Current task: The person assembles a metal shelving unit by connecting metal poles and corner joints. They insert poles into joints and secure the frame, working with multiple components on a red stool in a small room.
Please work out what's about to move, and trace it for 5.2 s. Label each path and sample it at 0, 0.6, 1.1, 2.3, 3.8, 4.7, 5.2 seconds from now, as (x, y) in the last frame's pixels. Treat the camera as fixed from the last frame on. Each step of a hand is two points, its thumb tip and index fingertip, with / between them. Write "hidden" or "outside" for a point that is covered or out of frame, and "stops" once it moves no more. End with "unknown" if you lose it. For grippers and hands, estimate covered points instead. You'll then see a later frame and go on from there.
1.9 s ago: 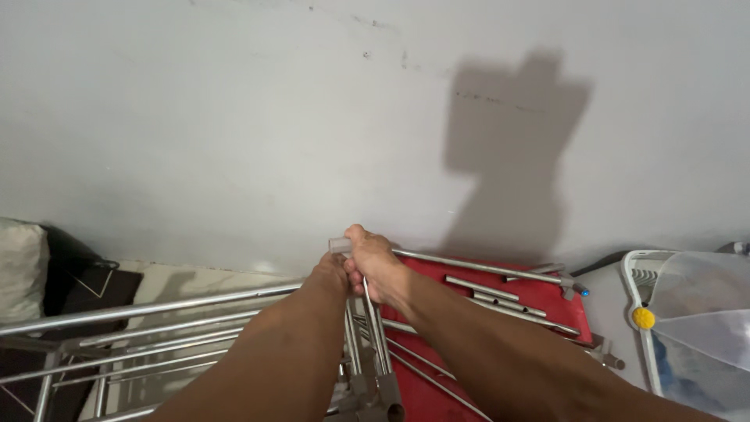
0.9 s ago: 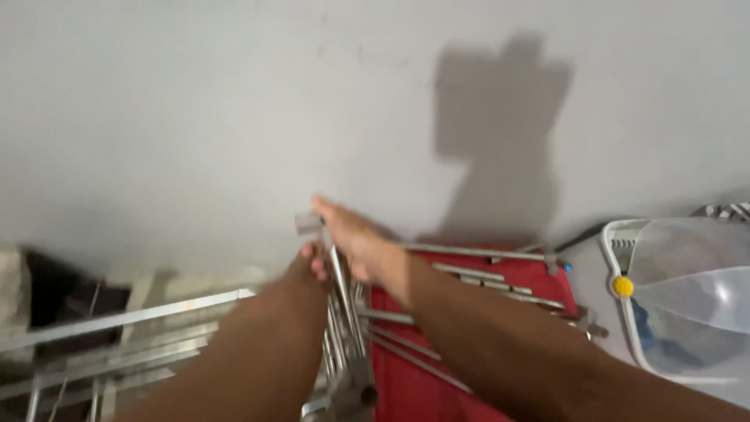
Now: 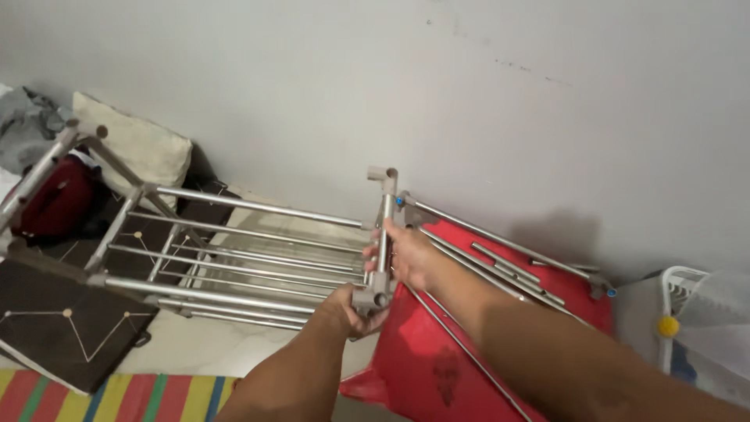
short metal crossbar with grey corner joints: (384, 234) (393, 221) (404, 182) (386, 206) outside outside outside
left hand: (367, 285)/(383, 295) (389, 262)/(401, 269) (388, 260)/(395, 268) (407, 169)/(389, 178) outside outside outside
right hand: (389, 217)/(375, 235) (392, 227)/(377, 251) (405, 185)/(392, 215) (621, 257)/(544, 242) unknown

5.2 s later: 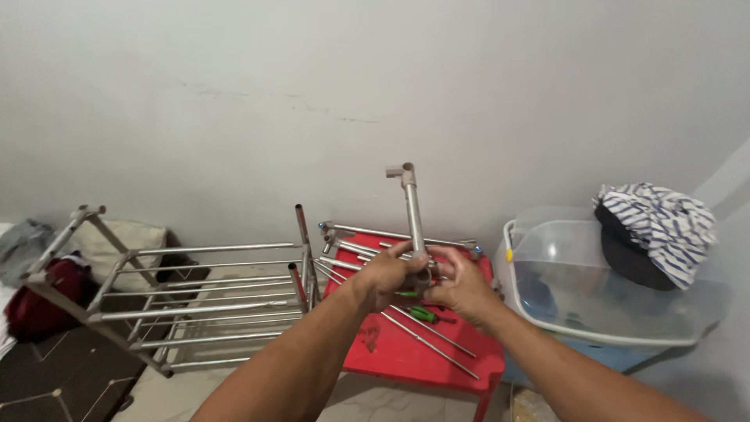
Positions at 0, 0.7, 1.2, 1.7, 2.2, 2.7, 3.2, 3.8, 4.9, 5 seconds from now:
short metal crossbar with grey corner joints: (415, 223) (441, 204) (444, 202) (422, 207) (398, 239) (386, 254) (369, 257) (352, 257) (344, 247) (348, 252)
long thick metal pole: hidden hidden hidden hidden hidden (413, 267) (413, 267) (406, 260) (393, 227) (387, 232)
left hand: (424, 258)/(423, 247) (409, 255)/(424, 257) (419, 263)/(427, 264) (400, 271)/(410, 277) (369, 279)/(384, 302) (380, 295)/(375, 297) (367, 293)/(363, 295) (352, 286)/(351, 289) (341, 278)/(337, 278) (345, 282)/(345, 286)
right hand: (425, 293)/(423, 251) (440, 244)/(424, 245) (443, 247)/(427, 246) (423, 261)/(411, 260) (392, 279)/(390, 277) (381, 283)/(382, 285) (426, 280)/(423, 272) (428, 280)/(430, 269) (409, 252)/(411, 241) (403, 254)/(402, 243)

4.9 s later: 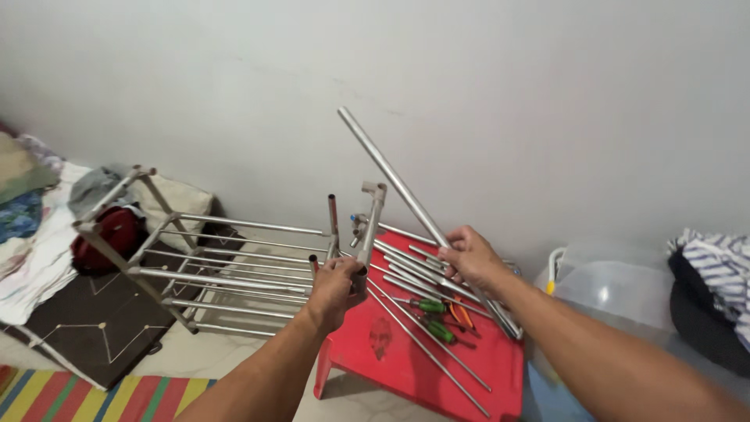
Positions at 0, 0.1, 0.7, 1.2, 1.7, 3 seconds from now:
short metal crossbar with grey corner joints: (370, 231) (373, 237) (370, 245) (388, 237) (393, 243) (449, 227)
long thick metal pole: (427, 220) (417, 224) (320, 268) (329, 279) (314, 288) (213, 279)
left hand: (360, 263)/(356, 262) (361, 268)/(362, 273) (344, 244)/(374, 281) (348, 262)/(375, 286) (336, 269)/(366, 279) (263, 251)/(279, 275)
right hand: (441, 252)/(446, 241) (432, 252)/(434, 241) (380, 302)/(370, 283) (369, 252)/(363, 275) (377, 257)/(367, 272) (447, 241)/(442, 249)

